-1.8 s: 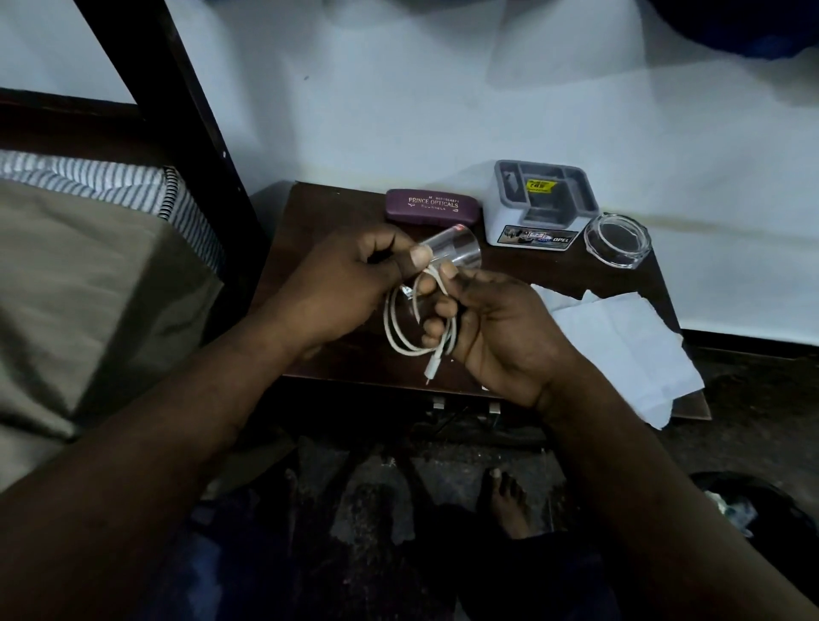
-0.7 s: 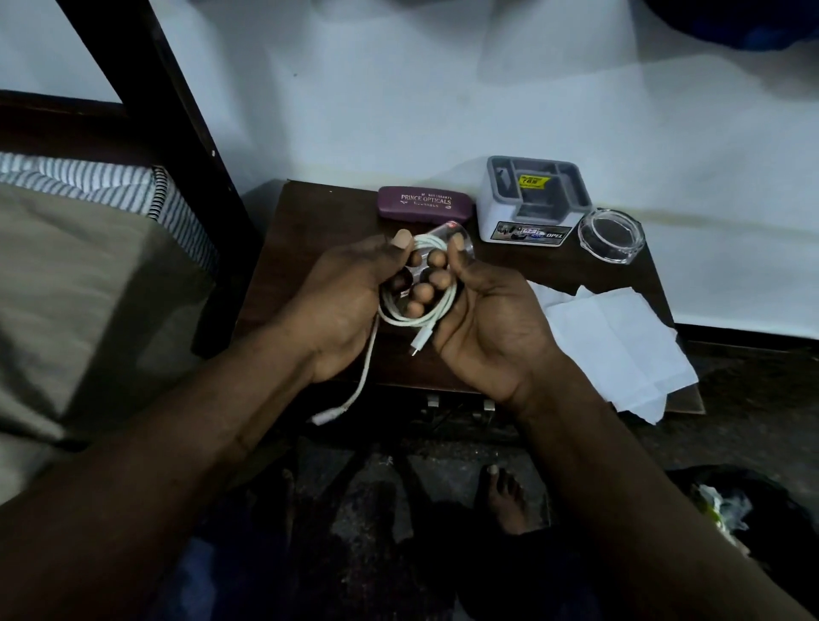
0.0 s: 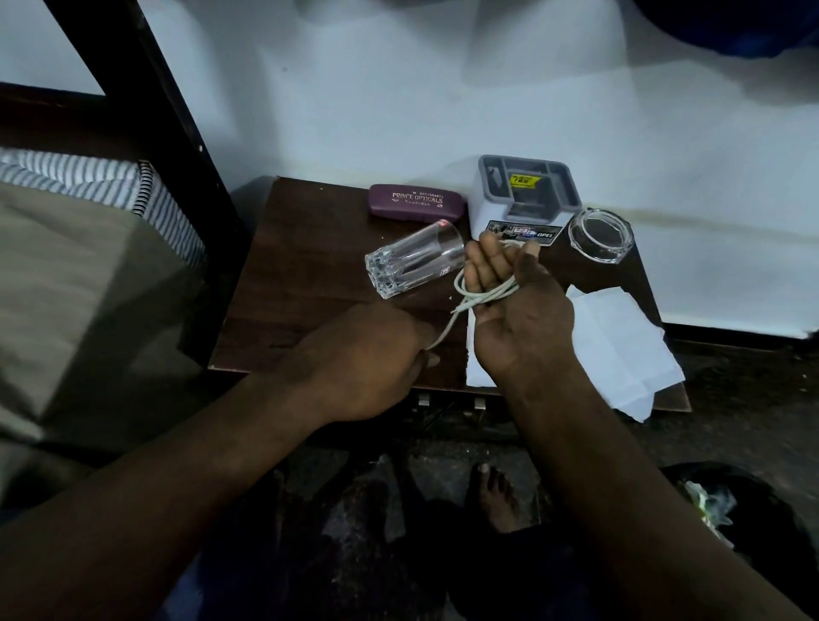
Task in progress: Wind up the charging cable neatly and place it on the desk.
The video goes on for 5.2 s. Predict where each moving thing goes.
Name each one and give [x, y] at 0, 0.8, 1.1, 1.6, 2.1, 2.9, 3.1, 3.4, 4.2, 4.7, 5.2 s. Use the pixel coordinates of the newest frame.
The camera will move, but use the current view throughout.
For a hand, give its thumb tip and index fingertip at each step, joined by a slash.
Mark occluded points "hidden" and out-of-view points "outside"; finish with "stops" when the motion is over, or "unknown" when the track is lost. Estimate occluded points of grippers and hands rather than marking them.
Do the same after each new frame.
white charging cable: [486, 284] [408, 307] [399, 309] [407, 303] [404, 310] [413, 287] [399, 271] [391, 267] [394, 282] [394, 291] [385, 267]
left hand: [439, 350]/[419, 356] [412, 280]/[400, 283] [410, 287]/[401, 259] [390, 280]/[411, 262] [396, 293]/[390, 274] [399, 268]/[405, 262] [381, 257]/[385, 244] [372, 245]/[380, 229] [376, 251]/[406, 245] [385, 242]/[394, 264] [362, 217]/[393, 223]
right hand: [519, 249]/[492, 242] [421, 252]/[395, 284] [412, 269]/[411, 283] [422, 281]/[406, 276] [417, 294]/[400, 280] [418, 293]/[427, 253] [424, 286]/[432, 255] [416, 273]/[425, 253] [429, 260]/[425, 243] [436, 256]/[432, 248] [401, 257]/[405, 254]

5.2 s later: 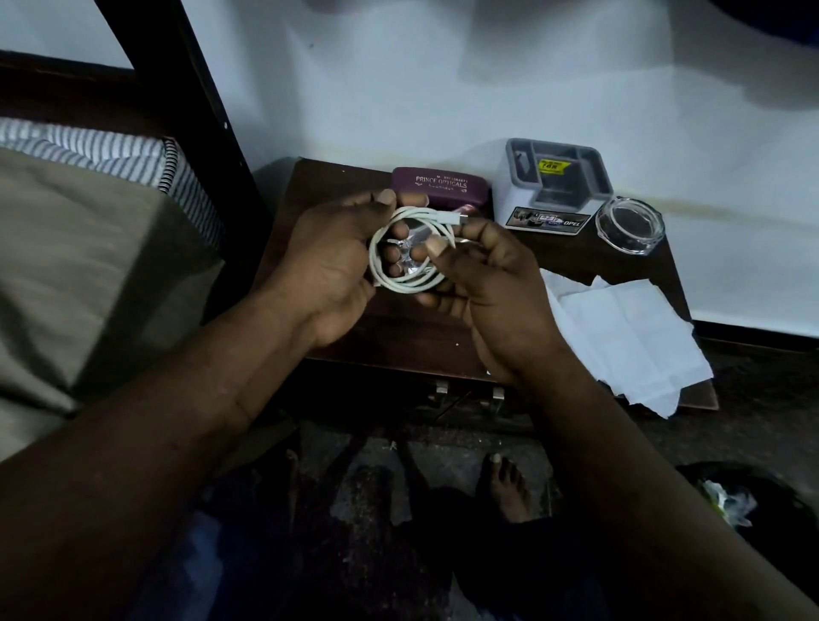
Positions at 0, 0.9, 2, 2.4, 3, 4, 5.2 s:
white charging cable: [412, 250] [439, 248] [466, 256] [471, 251] [462, 254] [429, 246] [396, 269]
left hand: [391, 198]/[422, 204] [412, 225]/[433, 218] [434, 272]/[425, 268] [427, 255]/[429, 259] [449, 263]/[432, 255] [402, 232]/[409, 233] [396, 220]/[413, 232]
right hand: [430, 239]/[434, 236] [464, 229]/[459, 221] [476, 218]/[476, 199] [481, 214]/[489, 206] [469, 228]/[473, 221] [457, 217]/[454, 216] [444, 222]/[437, 224]

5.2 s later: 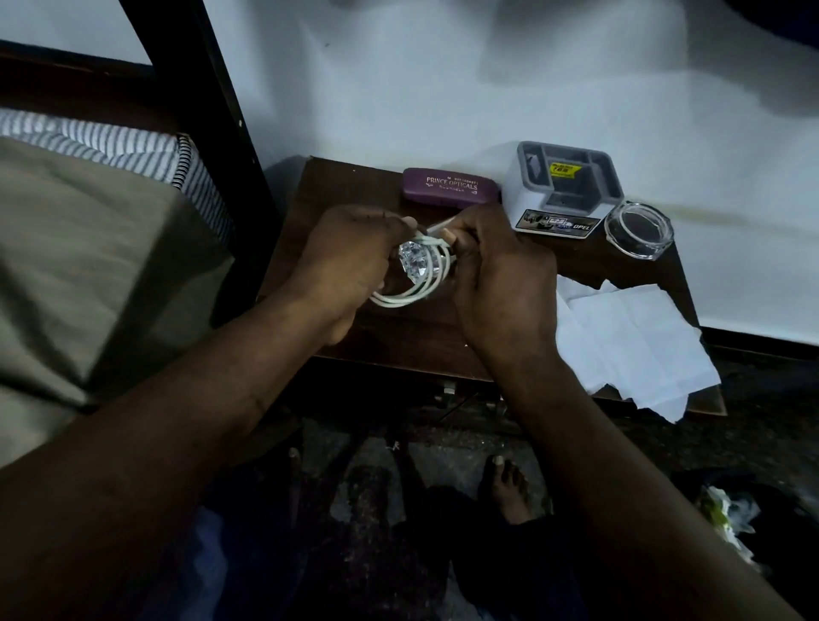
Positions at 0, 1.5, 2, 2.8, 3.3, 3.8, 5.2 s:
white charging cable: [411, 269] [432, 254] [451, 242] [446, 229] [446, 218] [421, 224] [407, 233]
left hand: [411, 220]/[429, 233] [395, 234]/[420, 221] [399, 227]/[417, 221] [416, 233]/[425, 212] [415, 237]/[426, 190] [412, 229]/[400, 202] [392, 223]/[383, 227]
right hand: [461, 223]/[452, 225] [467, 230]/[465, 226] [491, 218]/[492, 219] [478, 223]/[466, 229] [479, 226]/[474, 209] [457, 219]/[457, 229] [437, 236]/[448, 231]

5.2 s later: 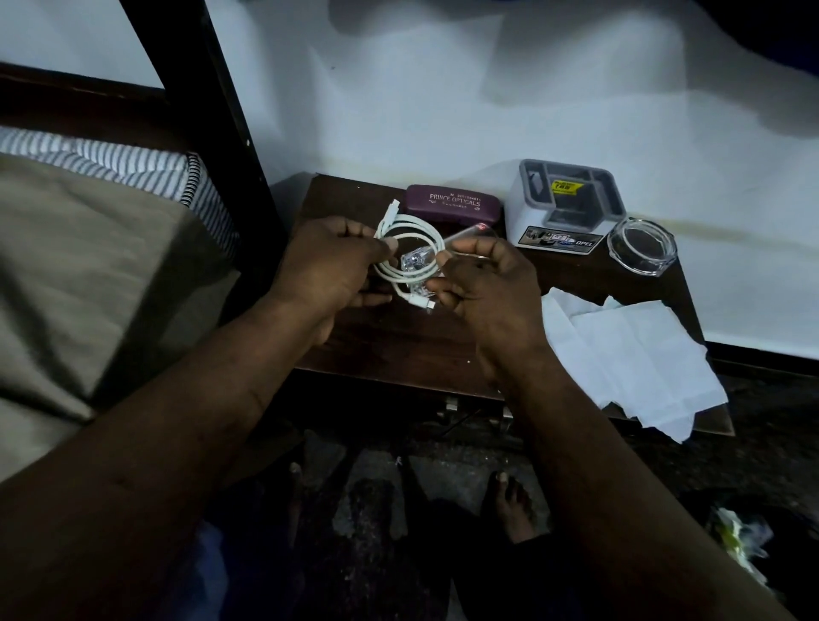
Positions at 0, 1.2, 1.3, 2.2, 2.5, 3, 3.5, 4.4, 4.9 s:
white charging cable: [409, 251] [372, 209] [372, 202] [364, 187] [366, 188] [371, 190] [370, 194] [434, 212] [423, 247]
left hand: [395, 241]/[386, 245] [373, 208]/[369, 207] [371, 203]/[367, 204] [363, 204]/[342, 200] [362, 207]/[355, 192] [376, 237]/[379, 232] [366, 209]/[386, 189] [407, 204]/[429, 180] [397, 238]/[413, 214]
right hand: [440, 254]/[450, 249] [437, 241]/[442, 243] [433, 243]/[436, 246] [438, 245]/[438, 251] [453, 247]/[455, 255] [479, 259]/[482, 266] [465, 266]/[473, 271] [461, 227]/[472, 204] [454, 251]/[452, 232]

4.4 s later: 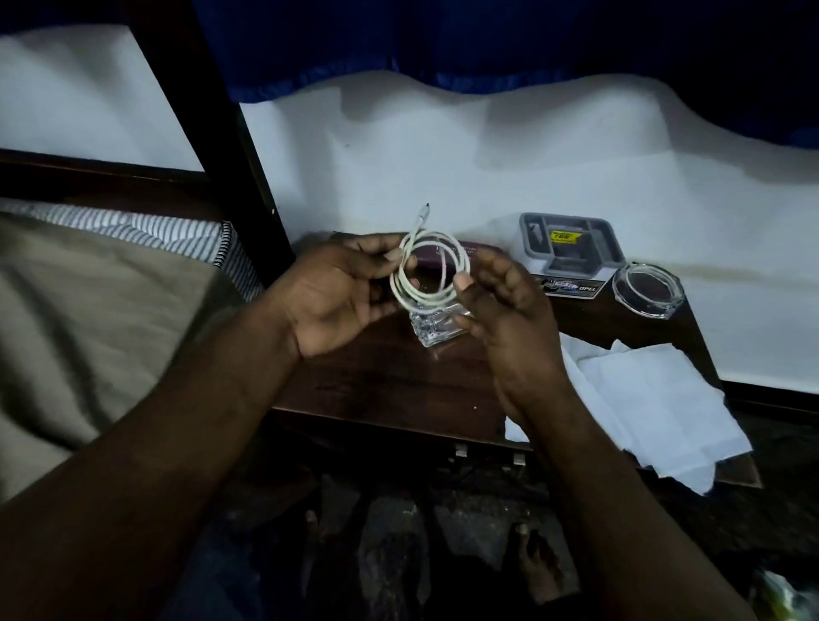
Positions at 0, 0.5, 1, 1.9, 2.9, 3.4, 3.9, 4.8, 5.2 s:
white charging cable: [430, 270] [423, 300] [435, 301] [441, 296] [397, 280] [387, 256] [376, 246] stops
left hand: [405, 266]/[424, 244] [399, 293]/[413, 272] [412, 293]/[430, 271] [418, 284]/[430, 271] [400, 264]/[397, 260] [387, 273]/[394, 263] [381, 269]/[382, 257] [371, 258]/[367, 238] [377, 258]/[375, 254]
right hand: [456, 282]/[467, 260] [452, 304]/[448, 288] [459, 298]/[462, 289] [457, 296]/[462, 289] [432, 298]/[439, 290] [411, 306]/[419, 301] [423, 309]/[429, 305] stops

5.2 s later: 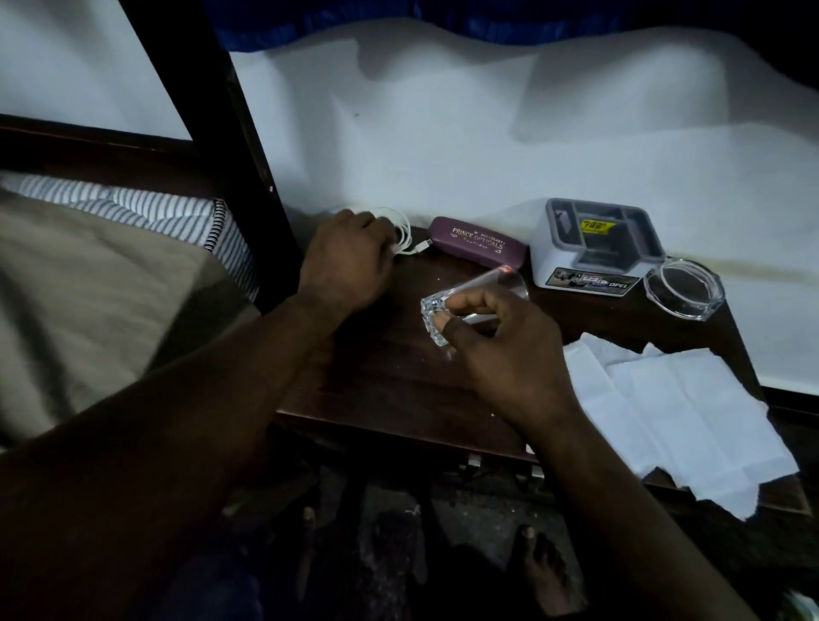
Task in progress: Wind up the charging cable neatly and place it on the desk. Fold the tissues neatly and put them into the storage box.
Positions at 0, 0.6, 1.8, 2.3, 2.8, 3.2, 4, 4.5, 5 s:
white paper tissue: [607, 408] [607, 408] [607, 408] [605, 399] [612, 399] [609, 398] [604, 410] [592, 402] [587, 406]
white paper tissue: [696, 423] [696, 423] [696, 423] [696, 423] [696, 423] [696, 423] [664, 408] [661, 405] [633, 395]
left hand: [388, 246]/[385, 241] [497, 360]/[506, 335] [536, 399]/[546, 357] [590, 423]/[566, 371] [583, 419]/[575, 362] [586, 390]/[578, 350] [577, 387]/[562, 309] [589, 378]/[564, 341] [586, 350]/[568, 362]
right hand: [439, 311]/[446, 309] [519, 364]/[495, 341] [607, 439]/[621, 398] [582, 462]/[588, 420] [591, 459]/[599, 438] [585, 448]/[599, 414] [689, 394]/[686, 376] [666, 388]/[710, 357] [641, 376]/[674, 357]

